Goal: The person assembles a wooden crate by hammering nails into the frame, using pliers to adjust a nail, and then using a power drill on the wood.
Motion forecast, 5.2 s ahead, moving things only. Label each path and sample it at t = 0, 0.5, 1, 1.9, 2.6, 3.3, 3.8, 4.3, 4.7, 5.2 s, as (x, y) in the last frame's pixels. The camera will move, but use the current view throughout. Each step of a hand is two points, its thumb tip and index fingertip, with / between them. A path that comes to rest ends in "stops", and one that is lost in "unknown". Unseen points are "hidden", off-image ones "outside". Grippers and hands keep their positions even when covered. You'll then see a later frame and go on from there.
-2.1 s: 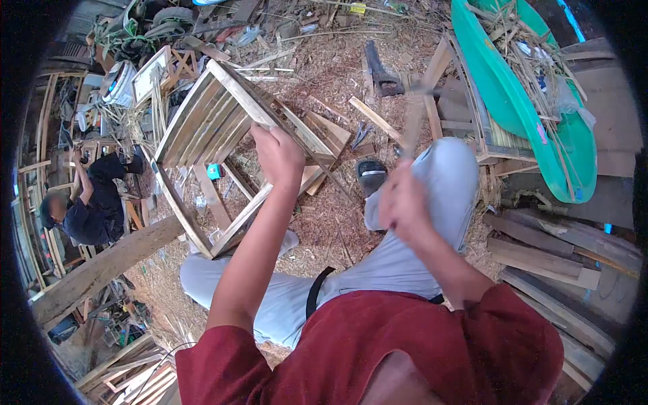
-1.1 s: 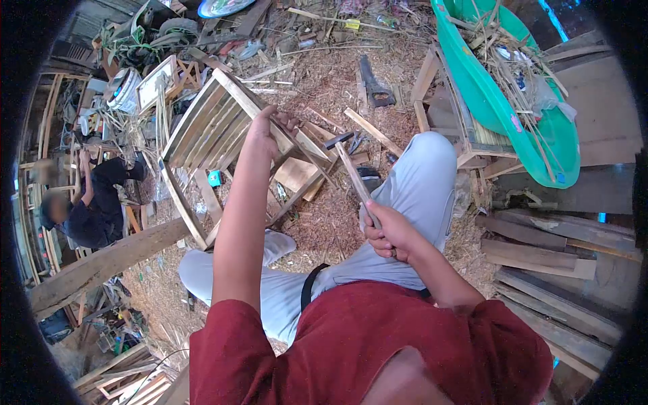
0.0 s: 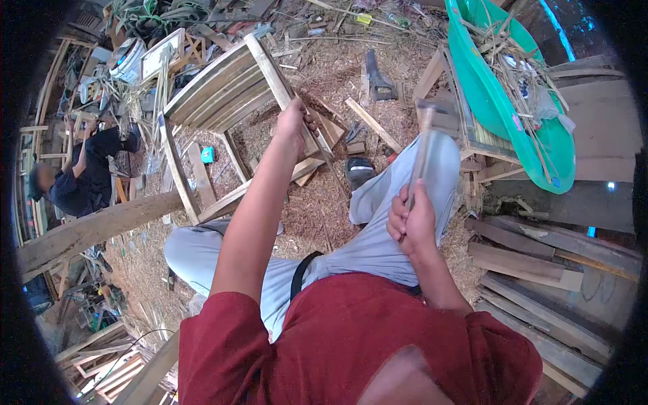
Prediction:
slatted wooden crate frame: (241, 130) (244, 132) (246, 136) (248, 137) (248, 134) (250, 131) (236, 145) stops
wooden-handled hammer: (421, 152) (363, 182) (393, 183) (361, 186) (410, 179) (371, 179) (362, 166) (381, 98) (357, 141) (415, 155)
left hand: (300, 98)/(304, 107) (303, 103)/(306, 113) (305, 108)/(308, 118) (304, 110)/(305, 119) (299, 106)/(303, 117) (293, 93)/(300, 101) (263, 117)/(262, 124) (257, 124)/(259, 129) (257, 122)/(261, 126) (259, 119)/(263, 131)
right hand: (407, 188)/(392, 204) (382, 207)/(370, 225) (392, 211)/(380, 229) (371, 214)/(365, 234) (403, 201)/(385, 217) (383, 199)/(375, 218) (370, 202)/(364, 217) (373, 169)/(364, 190) (377, 181)/(375, 200) (394, 170)/(380, 189)

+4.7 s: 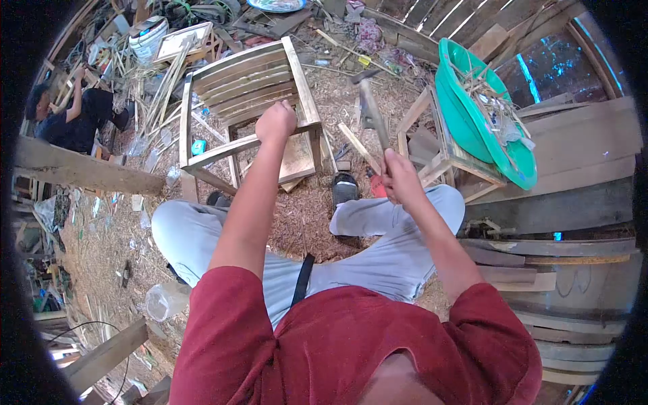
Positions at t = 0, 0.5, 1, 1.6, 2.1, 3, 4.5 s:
slatted wooden crate frame: (249, 117) (255, 116) (257, 113) (260, 108) (264, 106) stops
wooden-handled hammer: (377, 119) (416, 140) (416, 151) (385, 141) (413, 147) (373, 148) (354, 155)
right hand: (388, 152)/(383, 172) (397, 153)/(386, 166) (410, 157)/(397, 167) (393, 161)/(387, 178) (406, 161)/(390, 172) (380, 165)/(375, 183) (367, 175)/(363, 196)

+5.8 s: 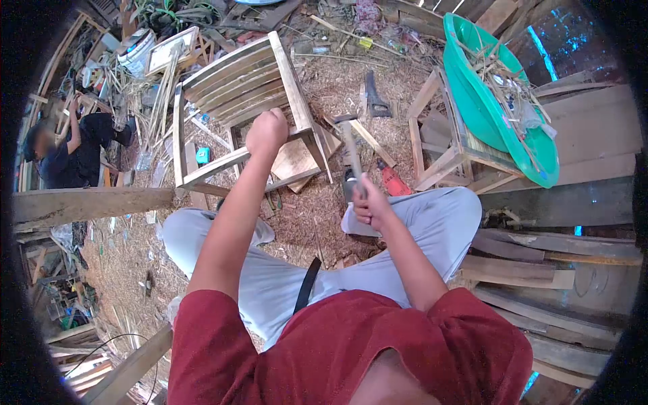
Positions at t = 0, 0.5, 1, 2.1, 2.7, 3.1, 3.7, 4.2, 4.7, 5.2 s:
slatted wooden crate frame: (246, 115) (245, 116) (244, 120) (284, 111) (290, 108) (288, 110) (261, 99) (257, 103) (263, 103) (288, 108)
wooden-handled hammer: (353, 157) (362, 157) (351, 157) (342, 172) (344, 166) (358, 158) (372, 126) (365, 120) (340, 144) (359, 153)
left hand: (274, 111)/(272, 122) (274, 110)/(273, 123) (280, 117)/(277, 125) (300, 144)/(292, 152) (300, 132)/(288, 143) (327, 92)/(327, 109) (226, 41)/(239, 39) (211, 85)/(219, 68) (199, 98)/(210, 92) (238, 74)/(251, 89)
right hand: (366, 172)/(359, 196) (361, 168)/(356, 187) (345, 158)/(332, 166) (335, 167)/(331, 178) (336, 163)/(327, 172) (344, 166)/(337, 171) (356, 138)/(347, 142) (348, 131)/(339, 136) (325, 154)/(320, 167) (344, 162)/(335, 172)

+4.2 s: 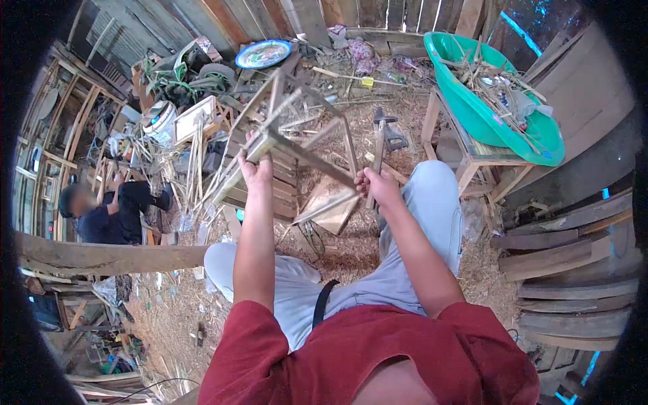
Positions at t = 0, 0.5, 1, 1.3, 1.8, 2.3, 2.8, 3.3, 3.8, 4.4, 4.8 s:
slatted wooden crate frame: (286, 160) (290, 159) (312, 160) (301, 164) (289, 175) (305, 170) (311, 174) (311, 174) (306, 175) (302, 174) (288, 171)
wooden-handled hammer: (378, 157) (361, 182) (380, 186) (383, 189) (366, 199) (360, 200) (373, 196) (377, 183) (360, 183) (336, 177) (318, 197)
left hand: (243, 150)/(246, 134) (234, 162)/(242, 156) (264, 138)/(277, 149) (256, 159)/(263, 167) (256, 197)/(247, 205) (289, 167)/(287, 177) (289, 167)/(292, 181) (289, 167)/(293, 182) (289, 167)/(293, 184) (288, 171)/(292, 188) (287, 172)/(283, 185)
right hand: (366, 169)/(359, 175) (351, 193)/(349, 205) (369, 196)/(363, 207) (372, 195)/(368, 203) (357, 210)/(358, 222) (363, 227)/(370, 234) (373, 205)/(368, 217) (375, 190)/(369, 198) (358, 192)/(355, 198) (337, 201)/(337, 202) (324, 226)/(325, 235)

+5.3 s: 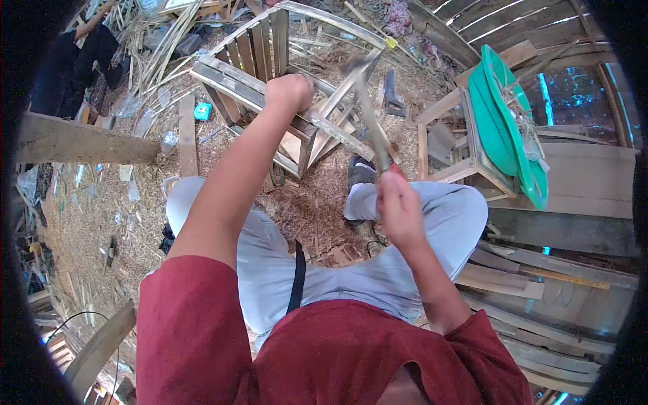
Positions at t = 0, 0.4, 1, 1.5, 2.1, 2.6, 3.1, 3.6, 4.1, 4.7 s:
slatted wooden crate frame: (289, 89) (280, 89) (281, 87) (281, 88) (281, 87) (281, 86) (283, 86) (293, 79) (293, 67) (292, 62)
wooden-handled hammer: (375, 130) (343, 158) (452, 99) (424, 142) (359, 137) (440, 98) (404, 139) (384, 131) (343, 107) (341, 93)
left hand: (305, 86)/(301, 92) (308, 84)/(299, 94) (308, 82)/(300, 93) (306, 80)/(298, 91) (306, 80)/(297, 94) (300, 87)/(298, 91) (304, 76)/(295, 91) (302, 75)/(296, 76) (300, 70)/(297, 65) (304, 67)/(299, 66)
right hand: (385, 177)/(377, 194) (363, 193)/(364, 205) (415, 171)/(398, 180) (398, 180)/(389, 189) (383, 182)/(380, 200) (431, 160)/(409, 188) (406, 181)/(394, 200) (377, 119)/(375, 129) (325, 105)/(320, 109) (325, 99)/(322, 100)

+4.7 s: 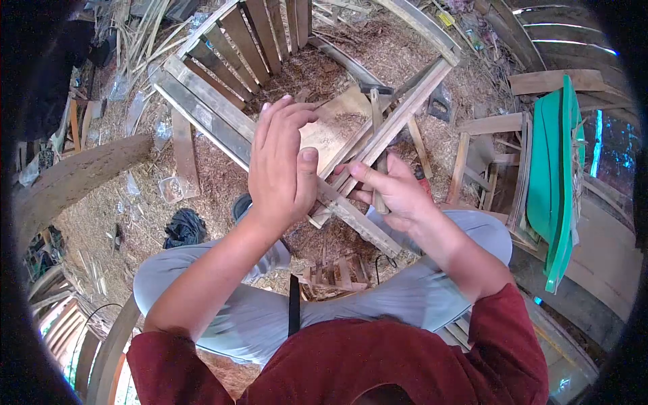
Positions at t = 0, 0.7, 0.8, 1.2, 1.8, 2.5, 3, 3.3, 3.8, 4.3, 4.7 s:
slatted wooden crate frame: (302, 96) (301, 114) (298, 114) (307, 116) (298, 99) (326, 121) (282, 198) (315, 305) (347, 298) (317, 291) (296, 293)
wooden-handled hammer: (379, 152) (390, 192) (396, 197) (406, 178) (407, 96) (448, 33) (488, 114) (577, 148) (533, 152) (531, 198) (526, 218)
left hand: (318, 144)/(312, 115) (297, 150)/(282, 122) (235, 145)/(214, 125) (314, 205)/(319, 186) (315, 195)/(314, 189) (142, 33)/(166, 72) unknown
right hand: (353, 165)/(348, 153) (364, 166)/(355, 166) (376, 162)/(368, 161) (405, 152)/(398, 150) (406, 54)/(398, 57) (469, 18)/(451, 13) (485, 86)/(465, 82) (531, 167)/(532, 152) (500, 183)/(493, 157) (495, 236)/(502, 186) (483, 256)/(495, 219)

